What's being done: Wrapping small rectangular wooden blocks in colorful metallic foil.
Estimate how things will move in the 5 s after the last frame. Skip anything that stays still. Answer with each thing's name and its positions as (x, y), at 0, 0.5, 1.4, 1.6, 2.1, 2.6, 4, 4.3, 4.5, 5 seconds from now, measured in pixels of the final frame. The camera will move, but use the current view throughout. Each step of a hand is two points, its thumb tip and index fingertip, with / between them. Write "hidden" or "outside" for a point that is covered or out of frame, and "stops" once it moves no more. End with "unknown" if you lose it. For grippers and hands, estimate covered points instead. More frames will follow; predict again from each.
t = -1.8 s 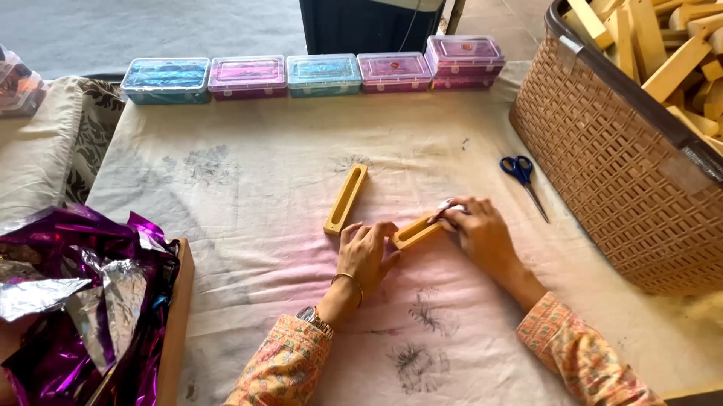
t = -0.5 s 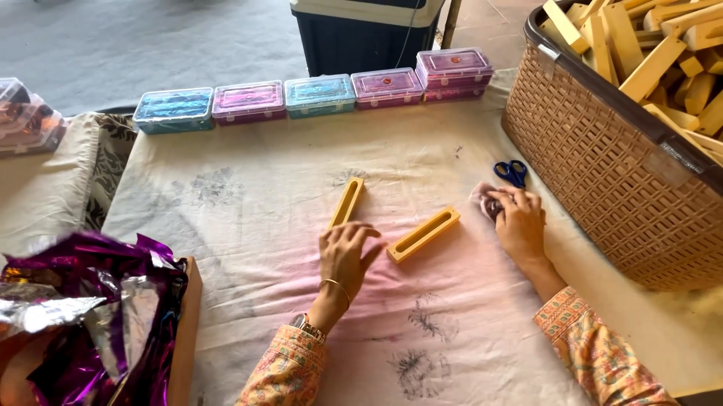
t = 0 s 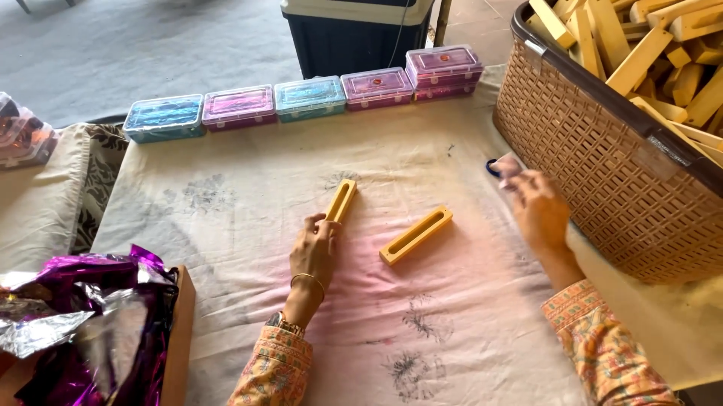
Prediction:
yellow grooved wooden block: (338, 208) (362, 207) (413, 227) (412, 227) (411, 227) (412, 228) hidden hidden hidden hidden
yellow grooved wooden block: (416, 236) (416, 236) (416, 238) (415, 238) (414, 238) (414, 239) outside stops
stained pink cloth: (508, 171) (542, 197) stops
left hand: (333, 235)/(334, 229) (340, 222)/(346, 214) (376, 252)/(373, 225) (373, 250)/(374, 227) (371, 251)/(373, 228) (370, 252)/(373, 229) outside outside outside outside
right hand: (508, 192)/(513, 180) (459, 218)/(459, 184) (445, 234)/(439, 206) stops

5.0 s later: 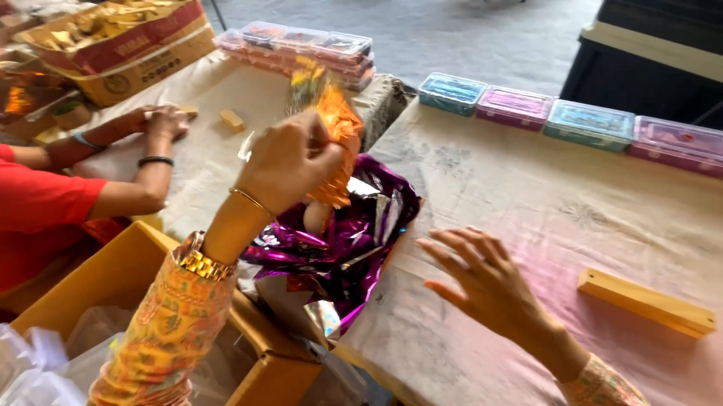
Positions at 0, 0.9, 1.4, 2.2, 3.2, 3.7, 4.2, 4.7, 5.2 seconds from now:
yellow grooved wooden block: (648, 298) hidden hidden hidden hidden (645, 273) (650, 291) (667, 271) (638, 273)
yellow grooved wooden block: (644, 309) hidden hidden hidden hidden (625, 288) (632, 304) (628, 276) (613, 284)
orange and gold foil sheet: (330, 133) (641, 279) (617, 282) (650, 259) (691, 247) (562, 224) (558, 233) (576, 245) (583, 257)
left hand: (342, 147)/(320, 146) (662, 225)/(665, 173) (583, 230)/(591, 190) (626, 203)/(620, 206) (670, 282)/(692, 267) (603, 235)/(591, 235) (590, 246)/(577, 251) (615, 295)/(607, 278) (563, 268)/(561, 260)
right hand: (426, 286)/(426, 241) (687, 262)/(675, 235) (688, 277)/(700, 240) outside outside (642, 292)/(644, 259) (656, 324)/(668, 306) (647, 309)/(648, 276) (627, 303)/(634, 277)

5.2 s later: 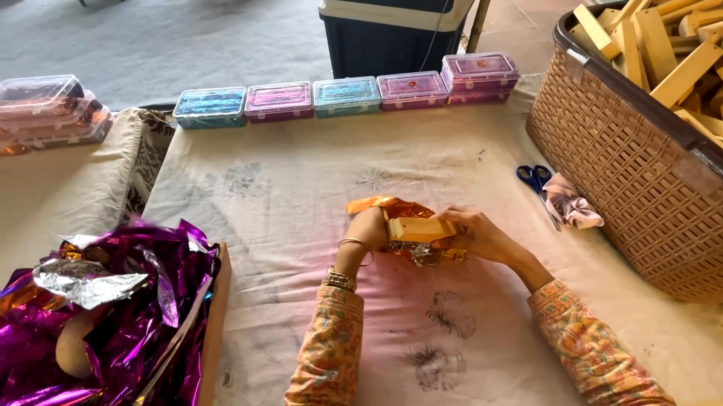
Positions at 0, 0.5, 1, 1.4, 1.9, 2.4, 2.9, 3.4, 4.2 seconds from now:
yellow grooved wooden block: (426, 228) (420, 241) (429, 236) (431, 232) (429, 234) (423, 233) (427, 229) (418, 236) hidden
yellow grooved wooden block: (420, 238) (407, 255) (422, 253) (434, 252) (428, 247) (426, 248) (427, 244) (420, 250) hidden
orange and gold foil sheet: (401, 214) (398, 219) (407, 216) (405, 216) (405, 216) (401, 216) (403, 217) (404, 220) (393, 201)
left hand: (391, 232)/(388, 225) (394, 216)/(392, 218) (413, 250)/(401, 235) (405, 247)/(403, 233) (408, 249)/(403, 230) (414, 253)/(396, 231) (403, 243)/(392, 235) (414, 259)/(401, 229) (392, 237)/(386, 233)
right hand: (437, 246)/(432, 221) (435, 259)/(428, 229) (430, 253)/(431, 224) (441, 245)/(434, 222) (441, 244)/(436, 222) (434, 234)/(434, 219) (434, 238)/(437, 212) (436, 240)/(436, 214) (448, 234)/(433, 209)

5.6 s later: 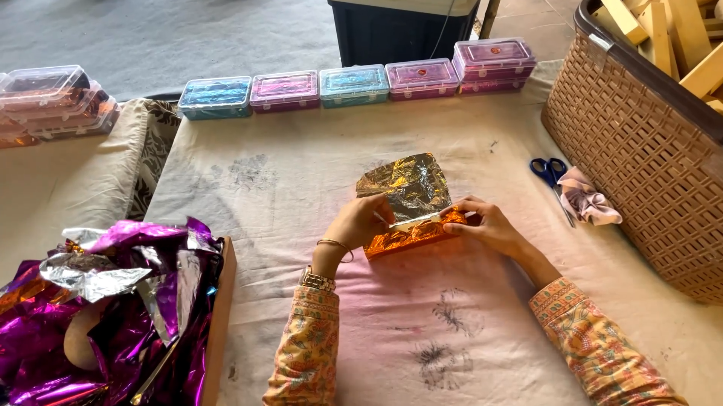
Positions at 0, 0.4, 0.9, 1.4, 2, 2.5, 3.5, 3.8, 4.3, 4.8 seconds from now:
orange and gold foil sheet: (407, 205) (406, 204) (406, 203) (405, 206) (410, 203) (408, 201) (406, 210) (408, 207) (410, 212) (417, 217)
left hand: (391, 223)/(391, 217) (409, 236)/(402, 222) (404, 235)/(402, 225) (403, 236)/(401, 227) (414, 235)/(397, 233) (394, 230)/(391, 226) (381, 209)/(355, 189) (372, 199)/(366, 200) (398, 222)/(381, 189) (389, 221)/(396, 192)
right hand: (448, 227)/(442, 216) (445, 226)/(442, 214) (428, 253)/(426, 224) (431, 246)/(421, 223) (435, 237)/(421, 217) (433, 239)/(424, 213) (431, 237)/(427, 212) (431, 236)/(428, 211) (432, 237)/(429, 212) (444, 210)/(457, 168)

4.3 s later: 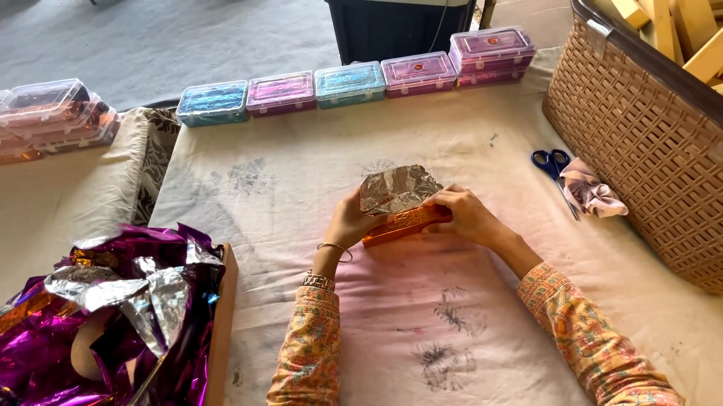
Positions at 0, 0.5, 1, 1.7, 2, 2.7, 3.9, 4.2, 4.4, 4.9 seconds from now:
orange and gold foil sheet: (404, 205) (412, 210) (413, 216) (416, 220) (418, 218) (412, 215) (412, 222) (411, 218) stops
left hand: (393, 217)/(376, 184) (384, 216)/(389, 186) (381, 221)/(391, 200) (387, 222)/(394, 213) (384, 219)/(392, 211) (381, 217)/(390, 206) (396, 216)/(398, 215) (395, 212)/(398, 211) (395, 210)/(397, 211) (401, 221)/(390, 220)
right hand: (427, 230)/(424, 205) (439, 203)/(451, 160) (442, 216)/(431, 192) (448, 213)/(435, 194) (454, 211)/(436, 194) (437, 218)/(427, 193) (432, 215)/(428, 207) stops

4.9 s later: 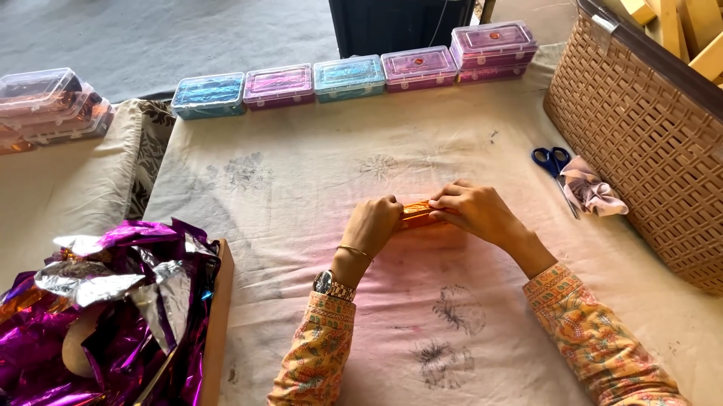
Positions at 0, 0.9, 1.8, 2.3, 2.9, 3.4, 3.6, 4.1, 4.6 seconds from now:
orange and gold foil sheet: (416, 214) (423, 210) (413, 218) (418, 212) (354, 184) (351, 183) (345, 182) (351, 177) (351, 177)
left hand: (405, 220)/(394, 218) (399, 209)/(395, 212) (399, 212)/(395, 215) (404, 227)/(396, 211) (352, 200)/(338, 203) (340, 196)/(321, 184) (333, 192)/(319, 188) (350, 165)/(330, 140) (427, 183)/(422, 141)
right hand: (435, 215)/(436, 205) (474, 178)/(473, 173) (428, 231)/(426, 201) (437, 220)/(429, 191) (433, 215)/(422, 192) (433, 215)/(423, 196) (434, 215)/(424, 196) (462, 199)/(459, 174) (550, 182)/(558, 168)

